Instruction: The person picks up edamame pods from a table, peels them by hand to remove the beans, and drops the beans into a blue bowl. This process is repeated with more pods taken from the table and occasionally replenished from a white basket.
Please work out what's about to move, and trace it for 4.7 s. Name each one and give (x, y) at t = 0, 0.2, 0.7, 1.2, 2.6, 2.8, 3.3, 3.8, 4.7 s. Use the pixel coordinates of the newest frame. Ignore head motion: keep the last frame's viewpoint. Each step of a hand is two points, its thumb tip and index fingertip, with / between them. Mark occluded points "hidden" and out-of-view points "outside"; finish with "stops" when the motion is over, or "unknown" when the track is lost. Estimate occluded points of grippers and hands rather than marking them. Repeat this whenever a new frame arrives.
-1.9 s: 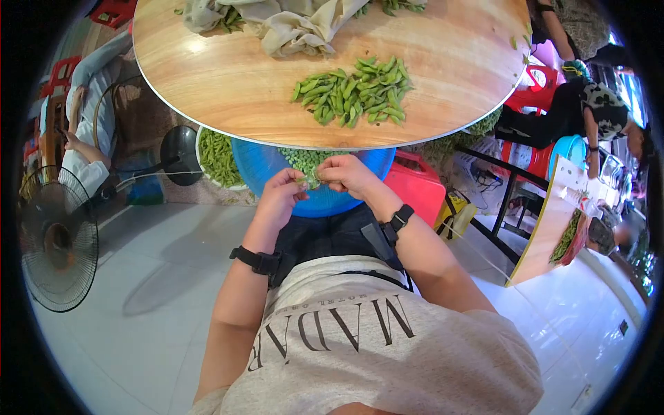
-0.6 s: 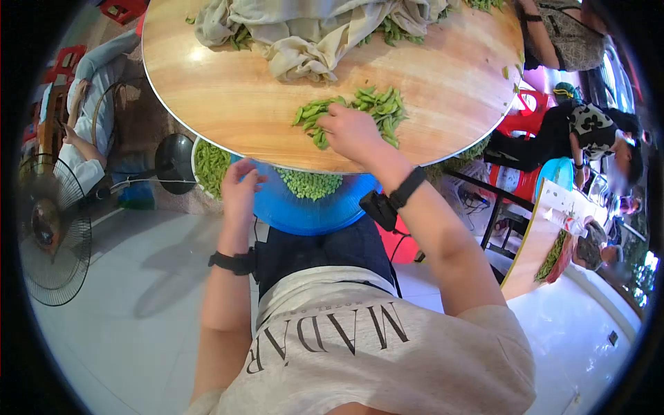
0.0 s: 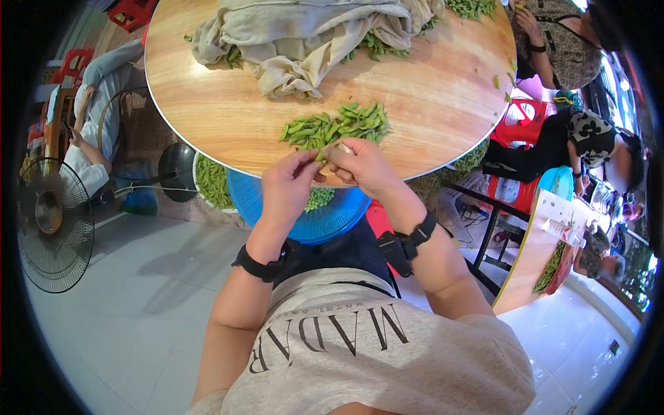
green edamame pod: (322, 158) (321, 166) (313, 195) (283, 212) hidden hidden hidden hidden hidden
green edamame pod: hidden hidden hidden hidden hidden hidden (305, 167) (307, 189) (270, 200)
left hand: (318, 165)/(315, 152) (316, 176)/(318, 165) (307, 204)/(309, 192) (277, 213)/(283, 206) (214, 192)/(214, 187) (233, 184)/(231, 174) (300, 181)/(302, 170) (299, 200)/(299, 188) (263, 201)/(274, 205)
right hand: (329, 153)/(326, 161) (338, 155)/(331, 174) (318, 178)/(318, 206) (286, 205)/(289, 217) (312, 141)/(317, 135) (311, 136)/(313, 131) (336, 145)/(329, 165) (313, 179)/(313, 197) (286, 208)/(289, 207)

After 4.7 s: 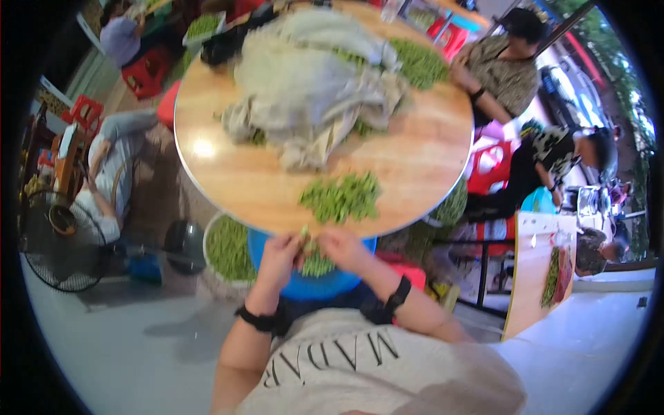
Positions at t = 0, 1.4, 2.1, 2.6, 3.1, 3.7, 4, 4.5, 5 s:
green edamame pod: (305, 237) (307, 256) hidden hidden hidden hidden hidden hidden hidden
green edamame pod: hidden hidden hidden (309, 209) (313, 226) (310, 233) (307, 235) (311, 246) (310, 243)
left hand: (301, 237)/(308, 240) (303, 258)/(300, 251) (275, 228)/(273, 226) (310, 216)/(313, 214) (314, 237)/(310, 230) (311, 241)/(312, 242) (301, 240)/(306, 239) (311, 257)/(312, 255) (309, 251)/(307, 248)
right hand: (318, 241)/(319, 243) (315, 254)/(314, 255) (323, 184)/(322, 181) (329, 199)/(326, 213) (317, 214)/(325, 234) (315, 224)/(318, 239) (317, 232)/(318, 243) (317, 248)/(317, 247) (315, 244)/(315, 247)

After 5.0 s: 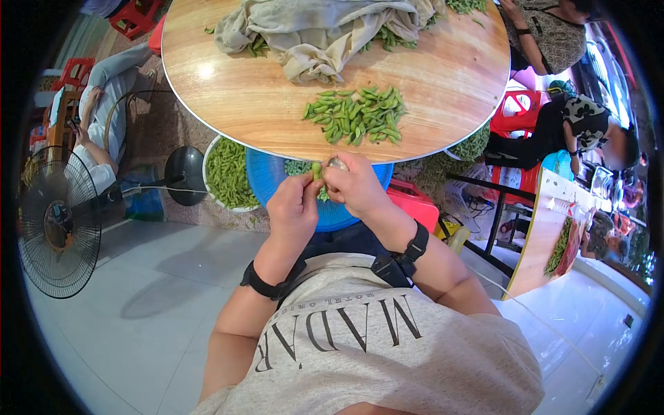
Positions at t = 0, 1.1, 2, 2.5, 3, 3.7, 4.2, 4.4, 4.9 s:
green edamame pod: (316, 170) (309, 175) (314, 193) (320, 201) (314, 196) hidden hidden hidden hidden
green edamame pod: hidden hidden hidden hidden hidden hidden hidden (350, 95) (330, 133)
left hand: (315, 181)/(313, 177) (304, 180)/(302, 177) (307, 199)/(313, 198) (320, 204)/(320, 209) (310, 195)/(314, 196) (249, 197)/(239, 187) (288, 178)/(285, 168) (322, 153)/(324, 147) (339, 146)/(335, 139)
right hand: (324, 172)/(323, 175) (319, 177)/(314, 174) (331, 184)/(325, 186) (323, 196)/(326, 200) (318, 196)/(320, 191) (334, 172)/(332, 168) (326, 92)/(329, 89) (361, 92)/(359, 94) (368, 120)/(355, 137)

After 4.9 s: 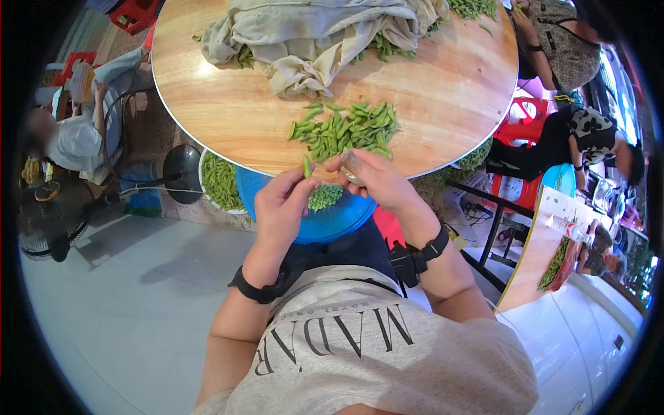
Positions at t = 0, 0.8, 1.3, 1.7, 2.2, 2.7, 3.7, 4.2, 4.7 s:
green edamame pod: (307, 167) (288, 206) (284, 205) (292, 213) (297, 223) (299, 213) (298, 219) (244, 201) hidden
left hand: (315, 182)/(312, 173) (286, 217)/(285, 204) (274, 202)/(283, 209) (287, 215)/(292, 221) (296, 223)/(300, 227) (296, 209)/(299, 215) (295, 217)/(295, 210) (242, 205)/(241, 198) (272, 186)/(270, 175)
right hand: (346, 155)/(334, 170) (293, 193)/(297, 211) (292, 208)/(294, 212) (297, 217)/(300, 214) (302, 228)/(304, 221) (305, 214)/(309, 217) (303, 224)/(306, 220) (322, 166)/(321, 162) (318, 127)/(316, 121)

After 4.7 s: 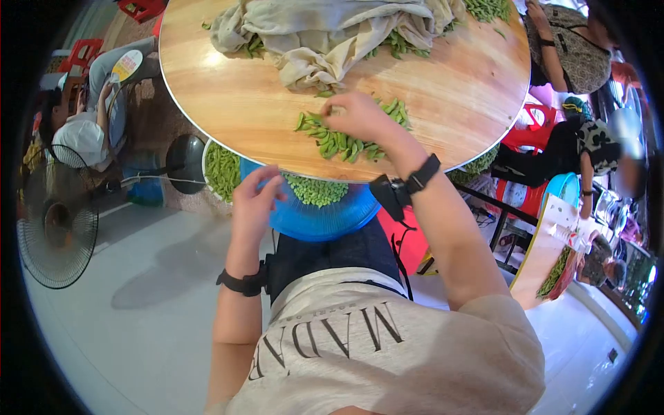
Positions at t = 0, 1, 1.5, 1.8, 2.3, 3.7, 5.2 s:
green edamame pod: hidden (305, 201) (298, 216) (291, 218) (290, 219) (298, 218) (312, 230)
left hand: (278, 180)/(277, 169) (308, 214)/(306, 210) (298, 227)/(293, 226) (295, 230)/(290, 231) (293, 233)/(288, 230) (289, 218)/(295, 227) (312, 237)/(312, 243)
right hand: (329, 121)/(327, 115) (329, 184)/(320, 208) (300, 200)/(303, 222) (297, 201)/(297, 220) (304, 209)/(301, 222) (307, 211)/(307, 211) (319, 231)/(317, 229)

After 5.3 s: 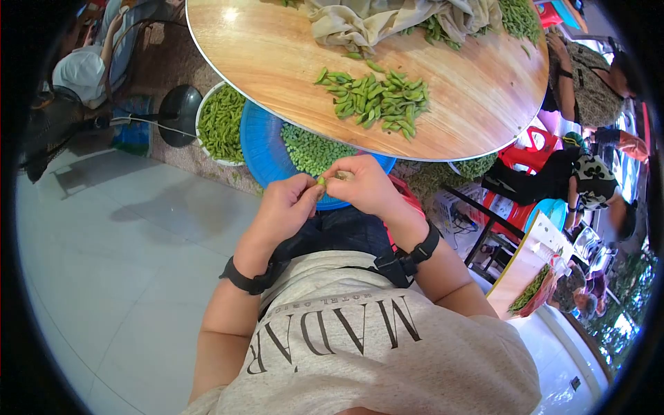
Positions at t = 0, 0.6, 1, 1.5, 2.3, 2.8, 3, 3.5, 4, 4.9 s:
green edamame pod: (322, 182) (312, 174) (298, 169) (283, 170) hidden hidden hidden hidden hidden hidden
green edamame pod: (355, 55) (355, 55) (355, 55) (355, 55) (355, 55) (355, 55) (355, 55) (356, 62) (363, 126) (319, 170)
left hand: (319, 187)/(317, 194) (311, 172)/(313, 181) (295, 169)/(300, 174) (282, 170)/(286, 174) (203, 161)/(200, 158) (317, 76)/(323, 66) (351, 58)/(354, 51) (361, 65)/(358, 59) (368, 134)/(366, 124) (320, 178)/(316, 172)
right hand: (327, 184)/(327, 180) (318, 173)/(316, 169) (315, 166)/(317, 164) (310, 164)/(312, 158) (251, 147)/(256, 139) (303, 176)/(313, 179) (351, 181)/(350, 182) (407, 124)/(391, 128) (399, 130)/(378, 148) (332, 158)/(326, 185)

